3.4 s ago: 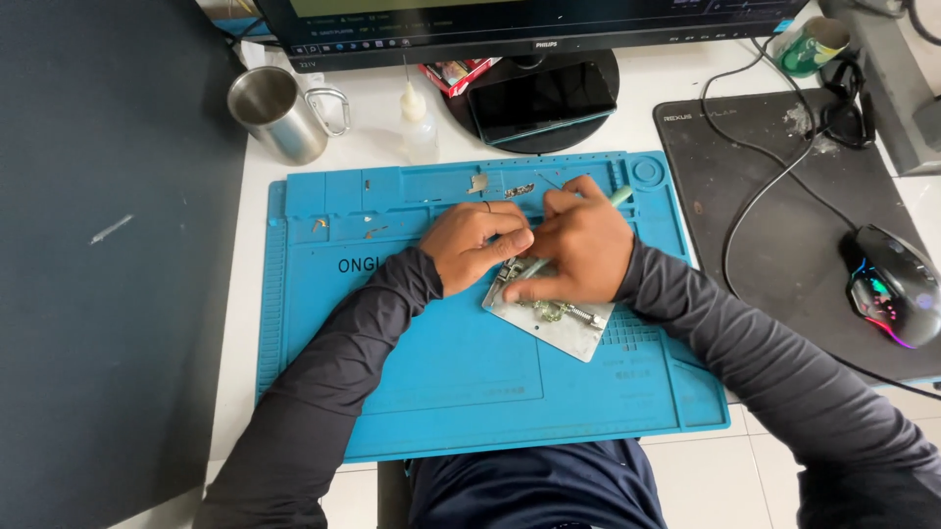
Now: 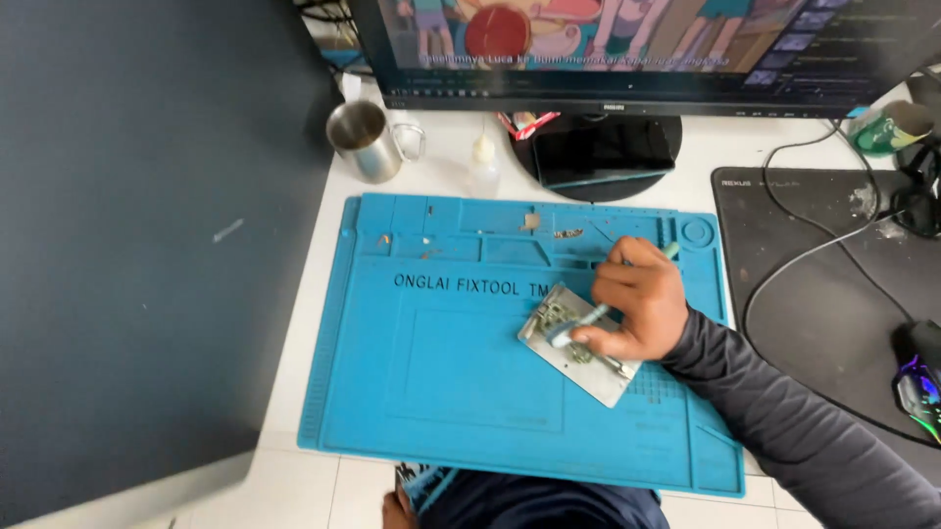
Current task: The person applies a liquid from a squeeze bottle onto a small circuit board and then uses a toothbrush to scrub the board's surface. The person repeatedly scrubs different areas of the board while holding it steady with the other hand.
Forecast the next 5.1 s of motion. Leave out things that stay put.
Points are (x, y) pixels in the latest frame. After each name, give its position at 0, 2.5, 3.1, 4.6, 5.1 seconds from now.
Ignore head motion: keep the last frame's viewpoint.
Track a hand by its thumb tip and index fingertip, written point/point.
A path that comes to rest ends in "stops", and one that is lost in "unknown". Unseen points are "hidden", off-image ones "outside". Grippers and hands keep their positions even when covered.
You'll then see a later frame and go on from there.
light green and white toothbrush: (615, 297) (607, 290) (649, 263) (616, 273) (609, 270)
right hand: (576, 341)/(610, 315) (562, 322)/(605, 307) (636, 236)/(654, 276) (565, 296)/(607, 280) (558, 296)/(597, 279)

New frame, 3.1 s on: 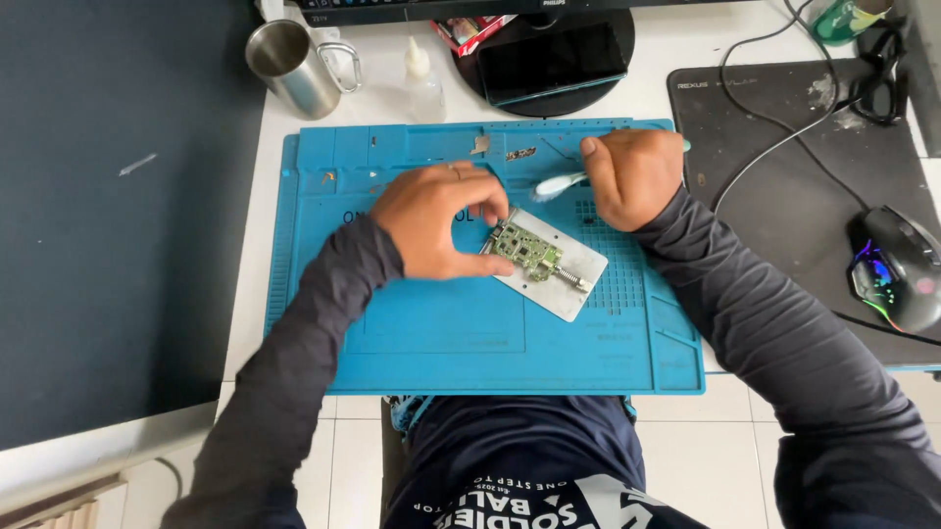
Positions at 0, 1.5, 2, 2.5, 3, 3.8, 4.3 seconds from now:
light green and white toothbrush: (606, 169) (574, 184) (567, 182) (557, 188) (563, 176) stops
left hand: (508, 275)/(500, 223) (508, 260)/(531, 173) (506, 257)/(530, 162) (507, 254)/(530, 165) (506, 257)/(530, 165) (514, 238)/(522, 202) (516, 228)/(503, 215)
right hand: (590, 139)/(612, 184) (523, 213)/(567, 194) (517, 213)/(556, 195) (514, 216)/(556, 201) (514, 216)/(558, 193) (519, 209)/(555, 190) (520, 202)/(556, 188)

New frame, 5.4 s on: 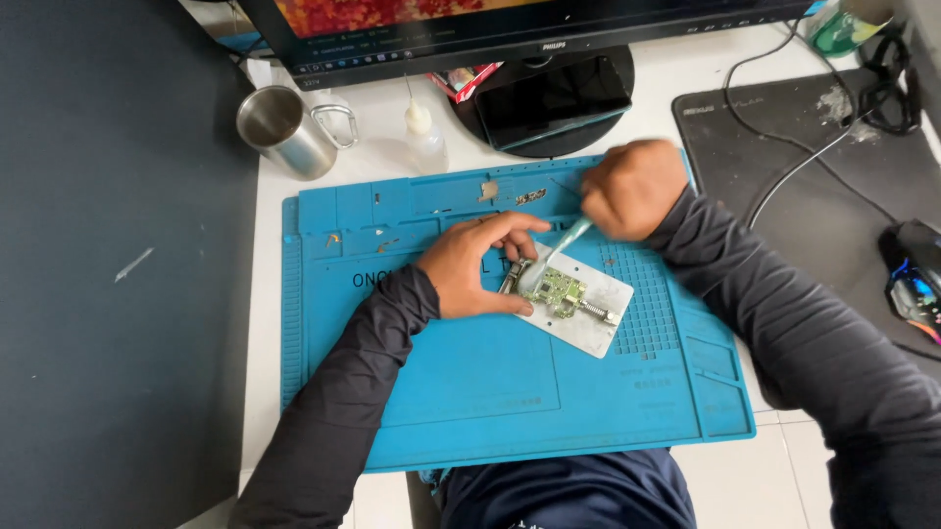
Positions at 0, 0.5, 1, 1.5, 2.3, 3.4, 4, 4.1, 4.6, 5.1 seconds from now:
left hand: (534, 313)/(546, 230) (533, 316)/(547, 231) (533, 312)/(550, 233) (531, 310)/(546, 234) (530, 311)/(547, 240) (517, 299)/(548, 249) (514, 299)/(548, 249) (514, 299)/(547, 249) (514, 302)/(548, 249) (523, 312)/(549, 249)

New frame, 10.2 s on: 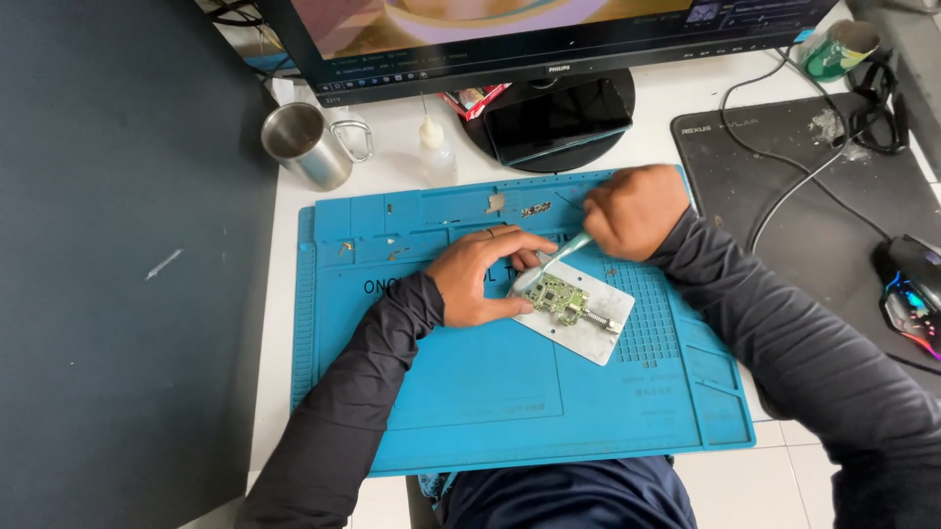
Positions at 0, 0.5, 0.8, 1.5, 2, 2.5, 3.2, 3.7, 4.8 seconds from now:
left hand: (531, 306)/(554, 252) (532, 305)/(556, 251) (531, 305)/(556, 249) (531, 306)/(555, 246) (531, 308)/(555, 248) (528, 304)/(551, 243) (527, 299)/(549, 241) (522, 310)/(554, 248) (534, 329)/(555, 247)

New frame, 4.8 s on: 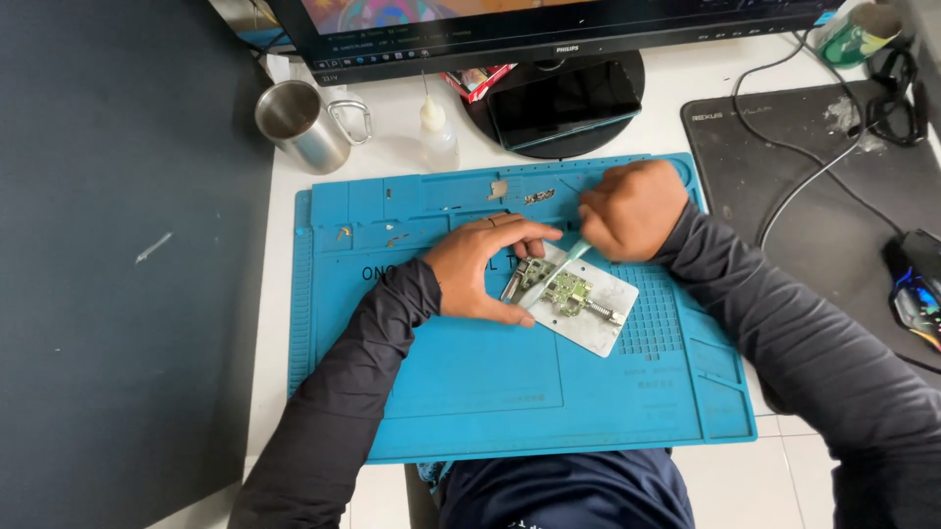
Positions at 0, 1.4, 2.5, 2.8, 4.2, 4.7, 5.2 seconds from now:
light green and white toothbrush: (581, 247) (591, 253) (597, 241) (609, 225) (616, 226) (604, 242) (616, 235)
left hand: (534, 322)/(558, 238) (533, 313)/(562, 240) (536, 319)/(563, 242) (533, 304)/(562, 242) (535, 301)/(562, 251) (542, 320)/(562, 252) (545, 310)/(560, 257)
right hand: (586, 205)/(605, 211) (596, 204)/(620, 211) (601, 209)/(623, 216) (607, 195)/(629, 203) (614, 189)/(632, 200) (604, 201)/(628, 210) (611, 200)/(634, 211)

